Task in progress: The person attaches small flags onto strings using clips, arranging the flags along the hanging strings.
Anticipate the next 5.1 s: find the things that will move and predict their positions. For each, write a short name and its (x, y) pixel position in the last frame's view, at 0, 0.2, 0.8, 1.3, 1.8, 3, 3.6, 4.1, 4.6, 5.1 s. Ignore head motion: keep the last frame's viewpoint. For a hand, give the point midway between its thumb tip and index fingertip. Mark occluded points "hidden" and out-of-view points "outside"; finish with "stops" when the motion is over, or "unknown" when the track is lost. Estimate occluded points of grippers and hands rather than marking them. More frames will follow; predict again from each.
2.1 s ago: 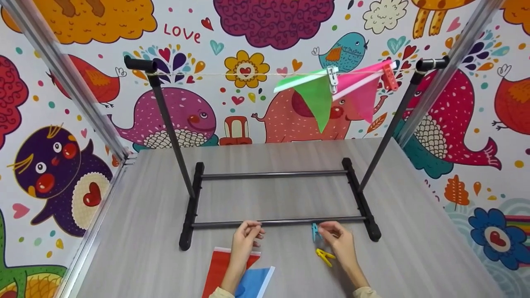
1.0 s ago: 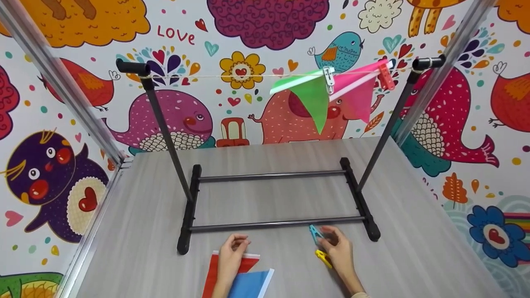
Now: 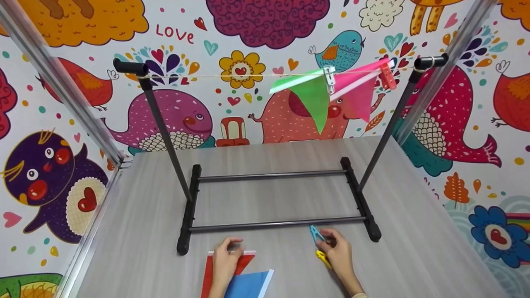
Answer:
red triangular flag: (226, 268) (226, 269) (225, 270) (222, 270) (213, 272) (212, 273) (212, 273) (213, 274) (227, 272) (229, 270)
left hand: (242, 248) (242, 250) (243, 251) (244, 252) (243, 252) (251, 259) (252, 258) (246, 255) (234, 249) (223, 248)

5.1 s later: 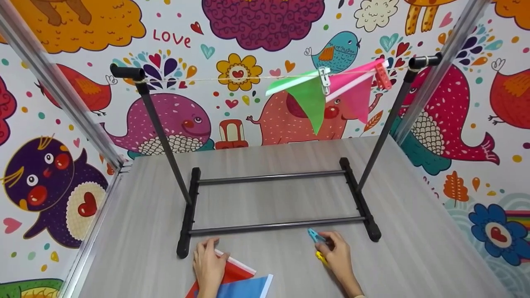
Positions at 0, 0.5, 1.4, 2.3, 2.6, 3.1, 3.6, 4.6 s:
red triangular flag: (229, 272) (235, 270) (236, 264) stops
blue triangular flag: (248, 288) (252, 288) (257, 287) stops

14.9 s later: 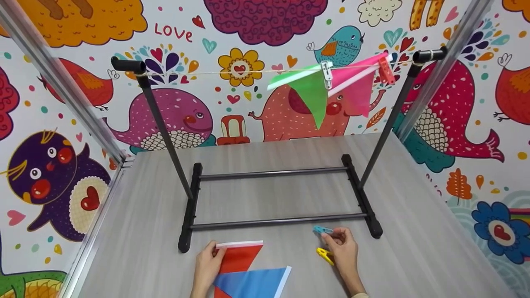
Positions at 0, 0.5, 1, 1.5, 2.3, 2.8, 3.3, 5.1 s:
red triangular flag: (238, 258) (237, 258) (237, 259) (235, 259) (236, 259) (238, 258) (238, 260) (243, 165)
light blue clip: (322, 230) (328, 221) (342, 179) (342, 143) (317, 103) (303, 85) (287, 78) (274, 71)
left hand: (224, 252) (224, 252) (223, 253) (221, 254) (223, 252) (226, 251) (225, 253) (231, 162)
right hand: (328, 236) (332, 220) (349, 180) (351, 144) (326, 98) (310, 76) (293, 68) (277, 63)

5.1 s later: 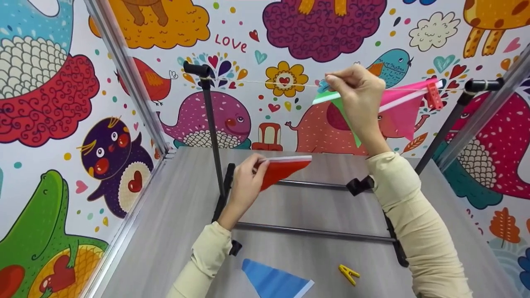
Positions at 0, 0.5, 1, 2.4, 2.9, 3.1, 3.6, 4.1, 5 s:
red triangular flag: (280, 170) (288, 139) (286, 120) (291, 103) (292, 105) (290, 104) (290, 108) (290, 106) (293, 111)
left hand: (269, 165) (277, 134) (271, 114) (280, 93) (282, 91) (281, 92) (285, 95) (288, 93) (277, 102)

